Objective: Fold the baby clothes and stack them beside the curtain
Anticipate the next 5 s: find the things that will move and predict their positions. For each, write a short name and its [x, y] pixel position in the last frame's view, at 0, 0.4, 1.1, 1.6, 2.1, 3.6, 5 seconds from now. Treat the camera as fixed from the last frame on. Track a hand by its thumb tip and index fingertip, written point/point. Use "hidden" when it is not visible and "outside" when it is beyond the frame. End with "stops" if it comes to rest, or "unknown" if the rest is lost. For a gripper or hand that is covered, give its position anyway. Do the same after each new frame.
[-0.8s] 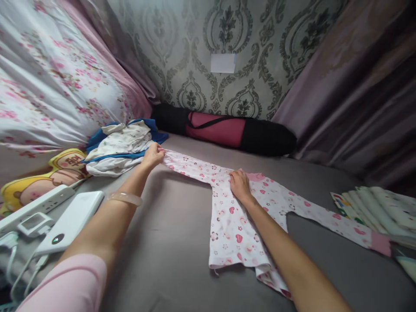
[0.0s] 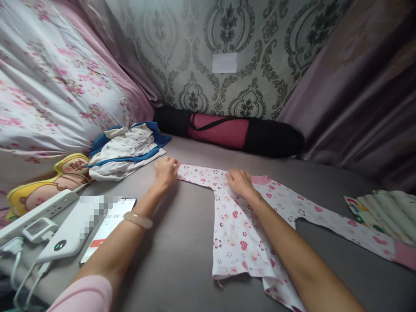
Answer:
white baby shirt with pink heart print: [247, 225] [243, 222] [243, 221] [245, 220] [241, 222] [249, 223] [263, 232]
left hand: [180, 164]/[178, 165] [211, 181]/[205, 183] [212, 181]/[205, 172] [213, 182]/[202, 170] [193, 174]/[183, 168] [203, 178]/[197, 170] [219, 260]/[220, 247]
right hand: [227, 174]/[227, 174] [215, 165]/[215, 168] [209, 162]/[214, 169] [212, 165]/[213, 168] [191, 158]/[195, 165] [229, 179]/[227, 172] [309, 311]/[299, 295]

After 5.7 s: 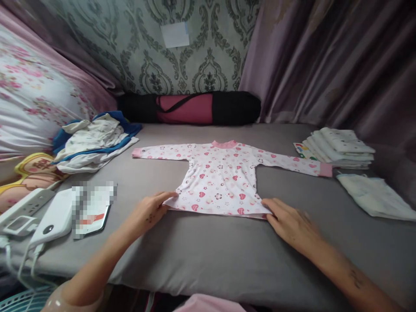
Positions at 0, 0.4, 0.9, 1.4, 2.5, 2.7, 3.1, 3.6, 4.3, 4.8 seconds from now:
left hand: [168, 206]/[177, 197] [168, 205]/[176, 203] [232, 212]/[237, 214] [268, 217]/[261, 217] [237, 221]/[245, 216] [217, 208]/[224, 203] [195, 200]/[202, 196] [173, 171]/[175, 173] [190, 160]/[188, 164] [186, 160]/[186, 162]
right hand: [272, 213]/[262, 207] [269, 217]/[258, 221] [262, 169]/[261, 178] [255, 166]/[255, 170] [230, 176]/[227, 164] [231, 192]/[227, 176] [238, 214]/[226, 199] [221, 216]/[224, 222] [173, 204]/[172, 203] [174, 207]/[175, 211]

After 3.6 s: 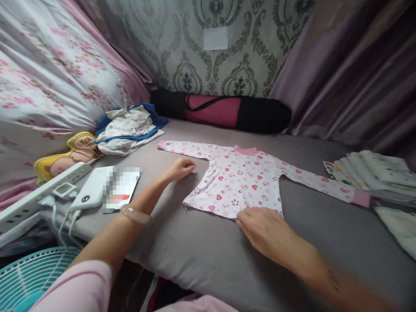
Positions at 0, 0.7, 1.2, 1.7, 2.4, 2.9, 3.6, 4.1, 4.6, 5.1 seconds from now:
left hand: [195, 168]/[196, 170] [210, 161]/[207, 164] [206, 160]/[206, 161] [198, 202]/[206, 200] [183, 210]/[189, 210] [206, 180]/[213, 173] [219, 182]/[217, 169] [224, 165]/[218, 168] [238, 155]/[235, 147] [228, 153]/[224, 145]
right hand: [239, 223]/[241, 230] [192, 200]/[190, 200] [194, 204]/[193, 208] [218, 167]/[221, 158] [192, 194]/[195, 180] [207, 206]/[199, 213] [251, 195]/[250, 181] [266, 181]/[259, 179] [245, 157]/[250, 151] [259, 155]/[263, 151]

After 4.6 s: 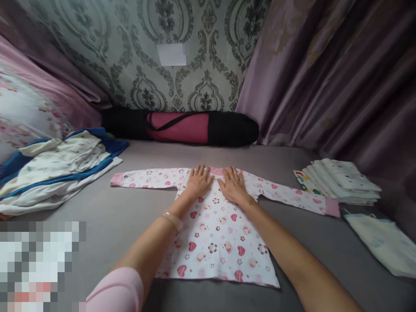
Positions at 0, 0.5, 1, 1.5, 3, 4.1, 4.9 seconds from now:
left hand: [212, 177]/[209, 167] [201, 177]/[196, 167] [174, 175]/[169, 168] [157, 174]/[147, 169] [262, 203]/[264, 196] [257, 191]/[251, 177] [259, 191]/[258, 183]
right hand: [219, 180]/[224, 170] [233, 176]/[237, 168] [260, 190]/[263, 181] [283, 194]/[287, 186] [254, 177]/[253, 178] [321, 190]/[322, 195] [253, 152]/[253, 154]

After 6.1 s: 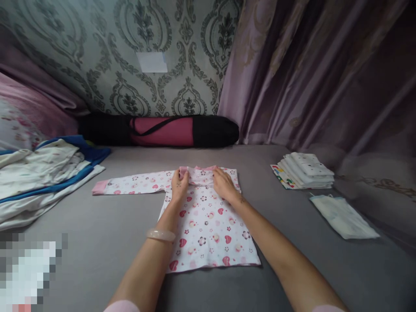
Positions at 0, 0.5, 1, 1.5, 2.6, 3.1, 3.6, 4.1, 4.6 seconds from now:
left hand: [188, 171]/[187, 171] [193, 177]/[194, 168] [198, 180]/[194, 172] [198, 180]/[193, 172] [105, 188]/[87, 194] unknown
right hand: [214, 178]/[210, 172] [197, 185]/[198, 174] [208, 184]/[214, 173] [229, 181]/[234, 172] [173, 189]/[178, 176] [166, 188]/[174, 176] [164, 188]/[174, 175] [163, 191]/[172, 173] unknown

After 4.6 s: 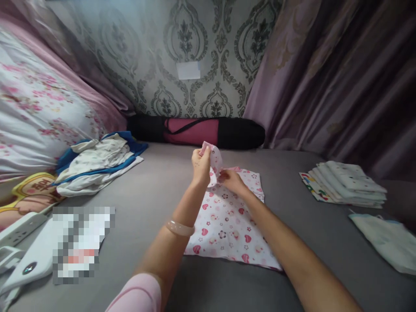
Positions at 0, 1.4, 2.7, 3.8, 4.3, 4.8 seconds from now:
left hand: [209, 145]/[207, 153] [201, 170]/[203, 166] [214, 174]/[214, 170] [213, 176]/[209, 169] [223, 182]/[218, 173] [217, 187]/[213, 176]

